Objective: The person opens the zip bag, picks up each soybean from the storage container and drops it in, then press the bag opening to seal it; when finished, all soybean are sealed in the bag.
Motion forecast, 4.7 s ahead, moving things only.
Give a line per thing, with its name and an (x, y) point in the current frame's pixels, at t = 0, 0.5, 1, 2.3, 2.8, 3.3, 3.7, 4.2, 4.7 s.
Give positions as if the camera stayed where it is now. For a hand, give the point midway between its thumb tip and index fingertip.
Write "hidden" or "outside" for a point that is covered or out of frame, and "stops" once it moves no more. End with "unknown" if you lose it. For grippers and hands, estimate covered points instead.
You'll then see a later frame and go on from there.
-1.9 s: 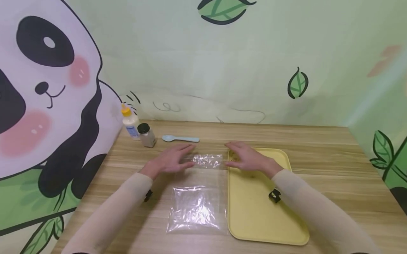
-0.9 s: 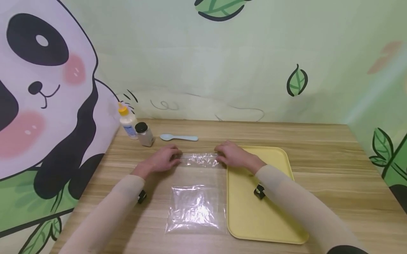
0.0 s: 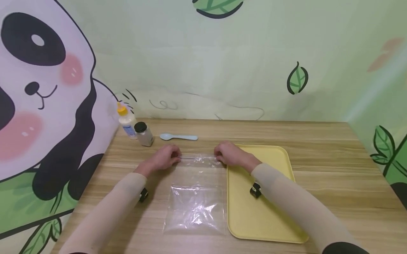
clear plastic zip bag: (196, 192) (196, 192) (197, 194) (198, 197) (201, 199) stops
right hand: (213, 156) (213, 155) (214, 155) (217, 154) (221, 153) (218, 153) (213, 152) (208, 152) (208, 153)

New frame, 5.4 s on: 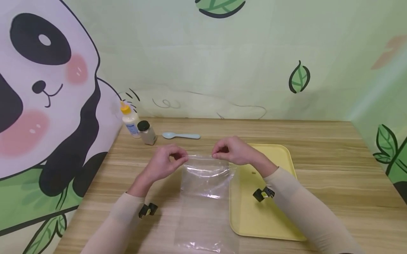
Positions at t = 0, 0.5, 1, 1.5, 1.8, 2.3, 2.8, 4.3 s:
clear plastic zip bag: (206, 200) (205, 201) (205, 202) (203, 202) (203, 203) (204, 205) (205, 205) (207, 209)
left hand: (187, 156) (197, 155) (205, 158) (206, 158) (206, 159) (208, 158) (210, 164) (208, 182)

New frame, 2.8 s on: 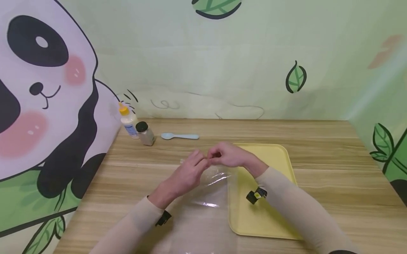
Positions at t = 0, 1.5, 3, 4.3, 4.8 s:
clear plastic zip bag: (203, 205) (206, 209) (202, 206) (200, 199) (200, 198)
left hand: (208, 164) (206, 182) (206, 182) (196, 172) (193, 169)

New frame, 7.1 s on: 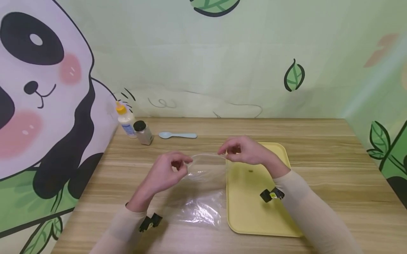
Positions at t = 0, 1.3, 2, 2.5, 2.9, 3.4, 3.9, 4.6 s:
right hand: (219, 154) (240, 157) (245, 163) (247, 165) stops

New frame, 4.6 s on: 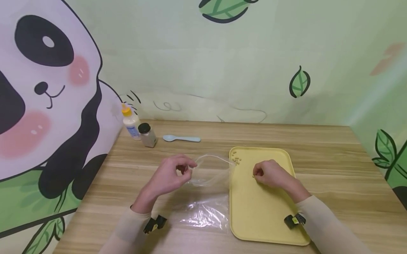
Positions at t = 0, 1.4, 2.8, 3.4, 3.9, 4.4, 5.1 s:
small yellow soybean: (255, 176) (255, 175) (252, 167) (246, 161) (242, 159) (237, 157) (228, 156)
right hand: (249, 172) (251, 171) (247, 164) (242, 159) (239, 158) (233, 156) (225, 155)

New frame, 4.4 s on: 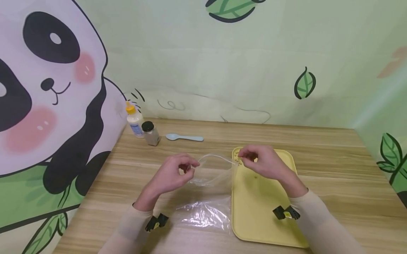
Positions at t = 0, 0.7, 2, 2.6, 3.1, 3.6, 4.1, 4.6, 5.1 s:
small yellow soybean: (240, 157) (232, 156) (214, 161) (207, 165) hidden hidden hidden hidden hidden
right hand: (236, 157) (228, 155) (212, 160) (205, 163) (205, 164) (214, 161) (226, 157) (234, 161) (241, 165)

